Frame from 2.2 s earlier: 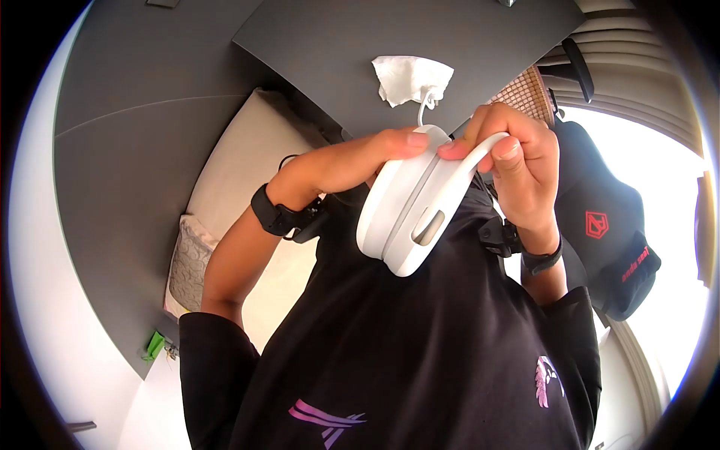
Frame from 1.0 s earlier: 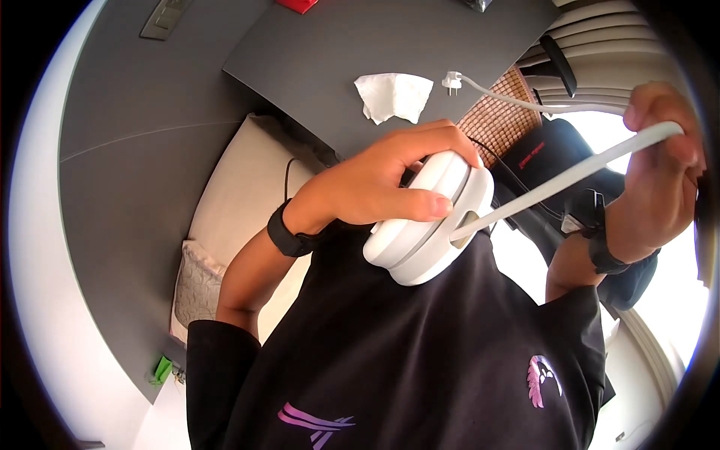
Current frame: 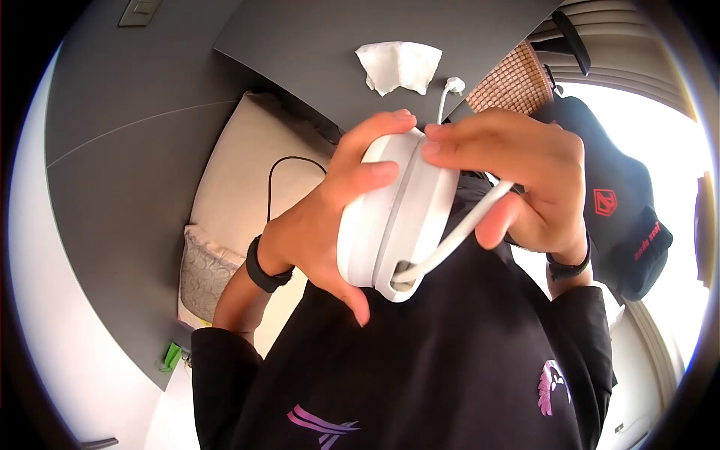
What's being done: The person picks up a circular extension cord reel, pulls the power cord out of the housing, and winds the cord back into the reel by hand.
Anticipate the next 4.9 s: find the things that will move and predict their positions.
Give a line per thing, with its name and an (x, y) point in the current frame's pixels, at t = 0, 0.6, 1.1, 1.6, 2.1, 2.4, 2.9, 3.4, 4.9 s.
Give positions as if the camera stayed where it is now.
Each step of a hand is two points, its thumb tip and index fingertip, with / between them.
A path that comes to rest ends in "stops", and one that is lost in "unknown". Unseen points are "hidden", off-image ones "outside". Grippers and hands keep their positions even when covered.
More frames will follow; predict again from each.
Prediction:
white round extension cord reel: (398, 214) (395, 227) (400, 203) (406, 207) (408, 206) (430, 203) (578, 239) (602, 281) (599, 221)
left hand: (364, 325)/(403, 166) (421, 146)/(438, 173) (365, 272)/(425, 111) (394, 219)/(453, 131) (403, 232)/(453, 126) (436, 212)/(472, 115) (492, 341)/(518, 146) (531, 311)/(542, 196) (589, 201)/(513, 156)
right hand: (487, 278)/(442, 154) (458, 267)/(438, 174) (477, 219)/(450, 152) (579, 255)/(566, 166) (634, 209)/(612, 150) (557, 284)/(579, 214) (649, 376)/(668, 323) (678, 339)/(665, 326) (602, 300)/(586, 307)

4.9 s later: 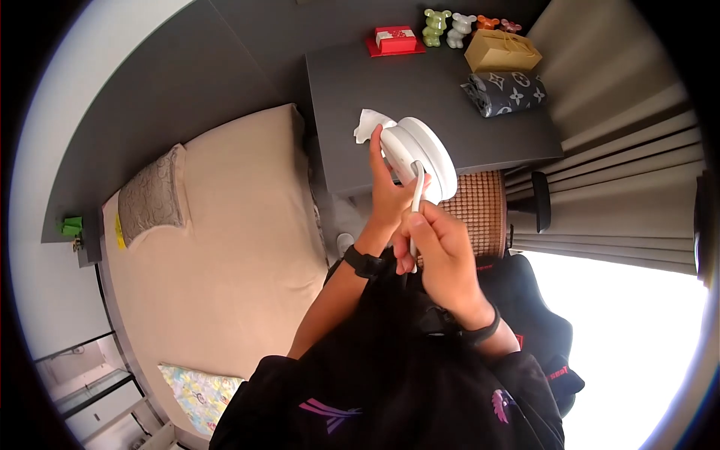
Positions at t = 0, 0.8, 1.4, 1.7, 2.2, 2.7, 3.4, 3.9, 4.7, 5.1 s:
white round extension cord reel: (420, 157) (417, 153) (420, 155) (397, 148) (356, 101) (377, 53) (340, 60) (463, 144) (383, 92) (339, 69)
left hand: (430, 177)/(380, 126) (417, 173)/(387, 125) (394, 143)/(406, 134) (359, 123)/(398, 125) (327, 88)/(319, 85) (280, 40)/(283, 42) (316, 28)/(335, 19) (454, 144)/(419, 89) (325, 64)/(298, 60) (321, 57)/(277, 50)
right hand: (413, 214)/(399, 236) (417, 188)/(415, 199) (393, 199)/(406, 208) (382, 234)/(385, 236) (506, 366)/(508, 353) (627, 390)/(619, 384) (512, 259)/(511, 265) (449, 216)/(463, 209) (573, 360)/(563, 364) (563, 340)/(556, 345)

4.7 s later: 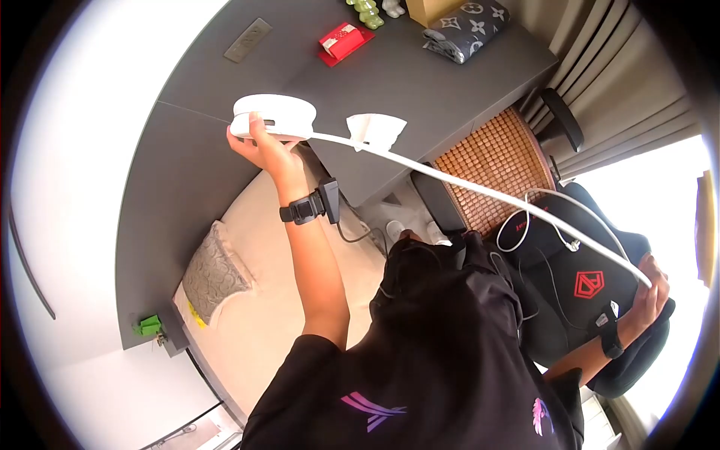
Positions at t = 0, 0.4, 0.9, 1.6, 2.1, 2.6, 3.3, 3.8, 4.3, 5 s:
white round extension cord reel: (273, 117) (257, 113) (366, 73) (500, 93) (414, 33) (308, 5) (402, 33) outside (324, 3) outside
left hand: (249, 115)/(238, 121) (241, 112)/(216, 124) (339, 66)/(292, 45) (473, 77)/(427, 37) (360, 23)/(344, 20) (274, 17)/(286, 15) (394, 35)/(357, 3) outside (287, 0)/outside outside
right hand: (651, 291)/(644, 298) (641, 263)/(636, 272) (530, 195)/(535, 154) (511, 222)/(525, 226) (505, 356)/(519, 344) (612, 288)/(607, 303) (393, 94)/(417, 91) (450, 203)/(487, 225) (618, 306)/(603, 315) (389, 63)/(415, 46)

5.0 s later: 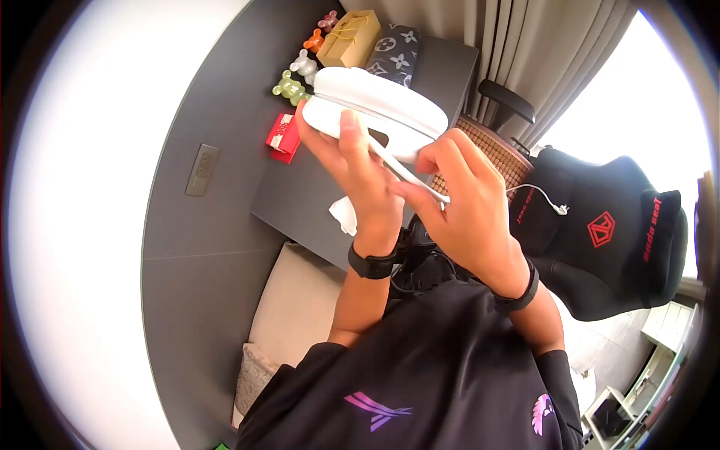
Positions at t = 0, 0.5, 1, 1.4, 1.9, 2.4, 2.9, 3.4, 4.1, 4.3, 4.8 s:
white round extension cord reel: (376, 114) (352, 111) (315, 111) (300, 115) (280, 130) (266, 137) (261, 145) (251, 155) (371, 118) (412, 121) (451, 127)
left hand: (346, 117)/(317, 97) (310, 111)/(298, 93) (275, 111)/(266, 102) (272, 115)/(244, 119) (261, 130)/(229, 141) (246, 142)/(219, 148) (241, 149)/(217, 155) (227, 158)/(210, 162) (351, 116)/(303, 105) (397, 118)/(340, 95) (470, 139)/(374, 82)
right hand: (402, 190)/(421, 165) (487, 259)/(505, 249) (607, 290)/(602, 276) (646, 273)/(636, 271) (667, 291)/(661, 275) (675, 280)/(671, 274) (677, 270)/(673, 266) (676, 266)/(673, 260) (495, 173)/(504, 144) (450, 176)/(463, 160) (494, 221)/(512, 218)

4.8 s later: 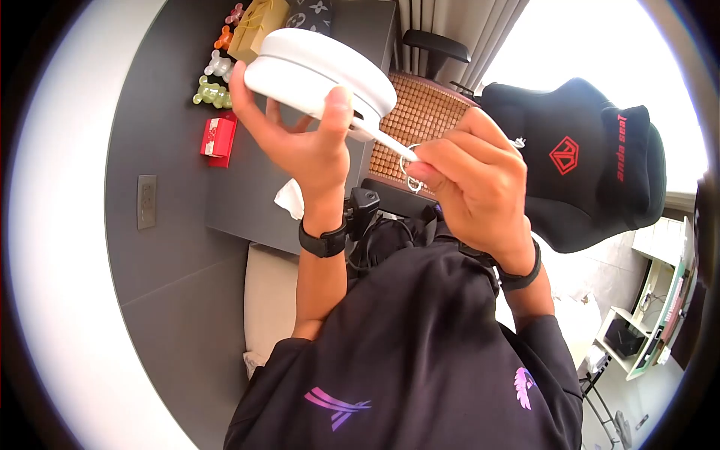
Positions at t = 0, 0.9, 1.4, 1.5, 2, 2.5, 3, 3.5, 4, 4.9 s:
white round extension cord reel: (321, 81) (425, 118) (416, 115) (412, 109) (395, 108) (408, 121) (373, 117) (373, 129) (377, 133) (350, 122)
left hand: (348, 86)/(237, 66) (413, 128)/(347, 45) (444, 197)/(344, 41) (443, 193)/(349, 39) (412, 155)/(338, 45) (423, 210)/(331, 44) (398, 192)/(311, 49) (375, 210)/(324, 59) (374, 206)/(340, 64) (325, 207)/(324, 78)
right hand: (409, 171)/(427, 163) (467, 252)/(439, 32) (488, 187)/(419, 45) (496, 130)/(413, 65) (452, 179)/(410, 28) (443, 94)/(415, 97) (419, 179)/(443, 167) (412, 72)/(413, 59) (417, 74)/(418, 66) (412, 180)/(433, 180)

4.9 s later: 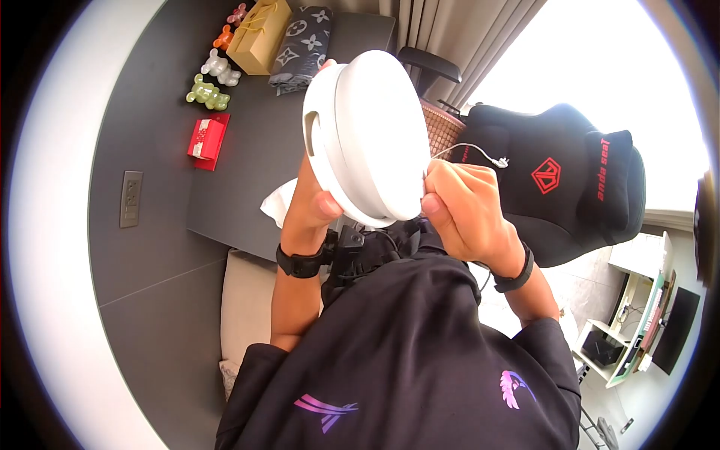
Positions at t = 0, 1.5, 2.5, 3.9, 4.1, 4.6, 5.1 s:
white round extension cord reel: (367, 138) (343, 172) (412, 173) (415, 182) (407, 174) (419, 170) (424, 178)
left hand: (352, 218)/(337, 91) (291, 269)/(305, 138) (410, 256)/(369, 108) (412, 255)/(375, 110) (403, 228)/(368, 107) (425, 233)/(380, 105) (416, 250)/(394, 117)
right hand: (419, 197)/(437, 197) (415, 187)/(442, 190) (452, 170)/(419, 122) (450, 194)/(429, 123) (436, 212)/(432, 107) (451, 251)/(437, 97) (456, 124)/(406, 155)

